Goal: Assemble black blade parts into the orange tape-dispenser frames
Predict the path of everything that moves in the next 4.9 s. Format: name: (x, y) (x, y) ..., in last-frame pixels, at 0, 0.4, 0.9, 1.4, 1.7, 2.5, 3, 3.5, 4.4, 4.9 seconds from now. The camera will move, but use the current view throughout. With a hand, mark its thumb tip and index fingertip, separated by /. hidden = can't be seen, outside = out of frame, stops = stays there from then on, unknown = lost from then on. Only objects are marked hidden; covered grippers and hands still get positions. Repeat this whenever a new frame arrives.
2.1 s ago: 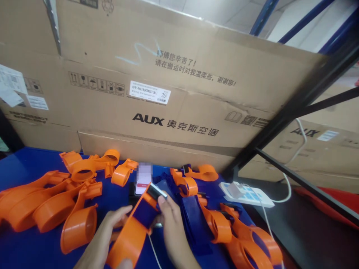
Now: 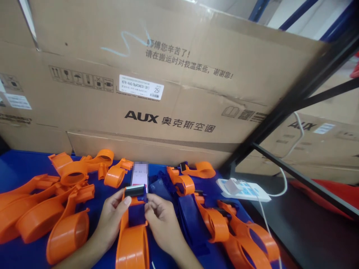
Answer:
orange tape-dispenser frame: (131, 235) (122, 241) (127, 248) (130, 244) (135, 245) (133, 243) (125, 242) (127, 245) (133, 244) (129, 251)
dark blue plastic plate: (137, 214) (141, 223) (194, 206) (197, 220) stops
small dark blue side clip: (145, 194) (139, 200) (147, 207) (148, 203) (150, 205) (145, 210) hidden hidden (147, 211) (169, 198)
black roller: (135, 192) (127, 196) (136, 203) (137, 200) (139, 201) (136, 203) (136, 199) (136, 198) (138, 203) (138, 212)
silver metal cutter blade: (135, 188) (129, 191) (138, 197) (138, 193) (139, 195) (136, 196) hidden hidden (138, 197) (140, 205)
left hand: (132, 193)/(137, 186) (126, 199)/(132, 194) (134, 205)/(138, 197) (135, 201)/(140, 192) (138, 203)/(140, 197) (140, 201)/(139, 206) (140, 195)/(141, 191) (139, 196)/(142, 191) (142, 203)/(141, 206) (142, 212)/(145, 207)
right hand: (146, 207)/(143, 211) (148, 206)/(140, 201) (195, 190)/(190, 186) (188, 192)/(180, 187) (149, 216)/(151, 184) (149, 213)/(144, 189) (146, 211)/(144, 190) (147, 212)/(142, 192) (150, 213)/(148, 189) (167, 195)/(160, 197)

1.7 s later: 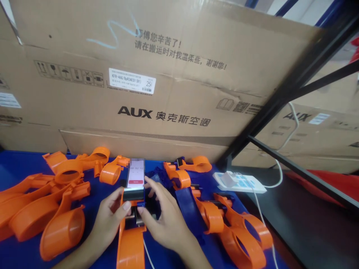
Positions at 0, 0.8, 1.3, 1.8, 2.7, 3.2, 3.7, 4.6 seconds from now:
orange tape-dispenser frame: (129, 238) (127, 236) (119, 235) (120, 238) (127, 237) (122, 244) (117, 235) (122, 235)
small dark blue side clip: (144, 199) (140, 204) hidden hidden (141, 205) (163, 191) (175, 180) hidden
black roller: (134, 196) (130, 197) (131, 193) (130, 193) (132, 197) (132, 206) (125, 193) (130, 197)
silver metal cutter blade: (134, 190) (131, 191) hidden hidden (132, 191) (134, 199) (125, 187) (131, 190)
left hand: (132, 197)/(134, 192) (134, 196)/(134, 200) (133, 189)/(136, 186) (133, 190)/(137, 185) (136, 197)/(135, 200) (135, 205)/(140, 201) (129, 190)/(130, 197) (134, 195)/(135, 197)
right hand: (143, 209)/(144, 178) (143, 206)/(138, 184) (140, 205)/(138, 184) (141, 206)/(136, 187) (144, 206)/(141, 183) (161, 189)/(154, 191) (176, 179)/(177, 167) (143, 210)/(138, 192)

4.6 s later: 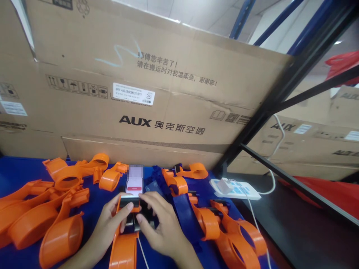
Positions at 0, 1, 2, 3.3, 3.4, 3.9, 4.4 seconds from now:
orange tape-dispenser frame: (122, 241) (110, 239) (120, 247) (112, 245) (114, 248) (81, 257) (65, 246)
black roller: (130, 203) (141, 204) hidden hidden hidden hidden hidden
silver metal cutter blade: (130, 196) (117, 189) (140, 201) hidden hidden hidden hidden
left hand: (133, 201)/(134, 203) (116, 191)/(124, 203) (134, 204)/(136, 206) (122, 195)/(130, 195) (129, 207)/(134, 199) (90, 228)/(99, 218) (91, 205)/(97, 199)
right hand: (142, 215)/(138, 197) (146, 206)/(142, 199) (144, 200)/(143, 204) (150, 200)/(144, 200) (152, 197)/(147, 197) (156, 197)/(150, 198) (181, 182)/(182, 180)

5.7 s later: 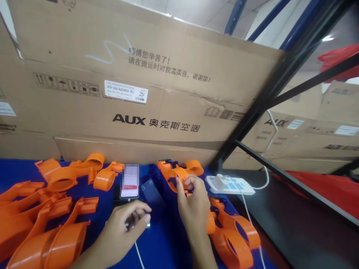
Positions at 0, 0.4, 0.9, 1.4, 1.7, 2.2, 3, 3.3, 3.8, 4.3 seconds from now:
orange tape-dispenser frame: (176, 176) (176, 179) (179, 176) (147, 186) (133, 186) (125, 186) (121, 226) (124, 230) (122, 234) (121, 236)
dark blue plastic plate: hidden hidden hidden (135, 190) (123, 182) (116, 183) (123, 204) (130, 209) (129, 212) (129, 212)
black roller: hidden hidden (168, 162) (127, 169) (106, 182) (99, 183) (126, 184) (133, 189) (129, 191) (129, 191)
silver metal cutter blade: hidden hidden hidden hidden (100, 184) (93, 186) (123, 185) (133, 184) (130, 186) (130, 186)
left hand: (148, 215)/(150, 213) (151, 210)/(153, 203) (152, 214)/(154, 207) (138, 192)/(137, 181) (128, 190)/(129, 188) (124, 191)/(122, 188) (121, 193)/(135, 203) (126, 196)/(130, 189) (130, 195)/(132, 191) (129, 195)/(132, 188)
right hand: (179, 177)/(185, 183) (179, 178)/(185, 186) (186, 176)/(192, 189) (163, 190)/(169, 196) (158, 194)/(165, 190) (164, 189)/(159, 183) (156, 192)/(153, 183) (144, 200)/(142, 187) (137, 202)/(142, 216) (139, 200)/(139, 217)

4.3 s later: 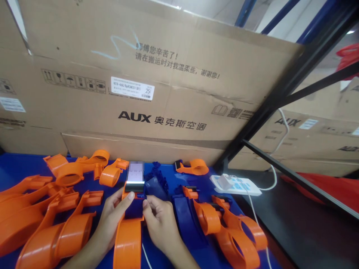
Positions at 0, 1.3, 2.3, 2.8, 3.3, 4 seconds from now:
orange tape-dispenser frame: (127, 232) (113, 237) (118, 230) (123, 230) (131, 232) (131, 236)
dark blue plastic plate: (135, 209) (181, 192) hidden hidden (188, 214) (188, 214)
small dark blue side clip: (144, 191) (137, 196) (139, 191) (148, 195) (147, 202) (147, 208)
black roller: (135, 188) (127, 190) (129, 187) (137, 191) (139, 195) (136, 198)
silver metal cutter blade: (135, 183) (129, 184) (130, 181) (138, 186) (139, 190) (136, 191)
left hand: (135, 192)/(138, 185) (122, 191)/(114, 209) (126, 187)/(124, 194) (135, 193)/(132, 201) (139, 199)/(140, 199) (139, 197)/(138, 202)
right hand: (145, 198)/(144, 214) (187, 190)/(181, 180) (179, 202)/(165, 190) (176, 195)/(164, 189) (149, 210)/(149, 185) (147, 209)/(146, 184)

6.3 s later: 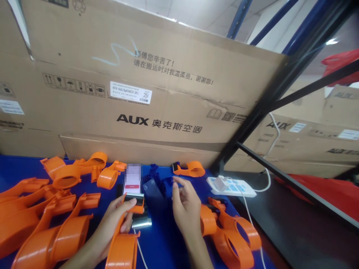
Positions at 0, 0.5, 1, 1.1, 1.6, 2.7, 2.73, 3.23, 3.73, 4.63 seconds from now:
orange tape-dispenser frame: (121, 241) (122, 239) (103, 231) (91, 236) (93, 236) (116, 241) (116, 241) (104, 237) (102, 234) (115, 216)
black roller: (135, 201) (141, 199) (136, 210) hidden hidden hidden hidden hidden hidden hidden
silver metal cutter blade: (135, 195) (132, 192) (105, 182) hidden hidden (142, 200) (143, 200) hidden hidden hidden
left hand: (136, 197)/(135, 207) (132, 194)/(131, 207) (101, 185)/(110, 182) (93, 186)/(104, 182) (93, 187)/(105, 181) (132, 200)/(132, 204) (132, 201)/(133, 205) (105, 190)/(113, 190) (100, 187)/(110, 189) (105, 179)/(111, 200)
right hand: (175, 184)/(172, 178) (147, 204)/(142, 194) (137, 213)/(133, 205) (133, 216)/(128, 208) (127, 221)/(123, 214) (149, 199)/(147, 202) (149, 199)/(147, 203) (143, 213)/(140, 217) (127, 227)/(124, 230) (141, 214)/(135, 200)

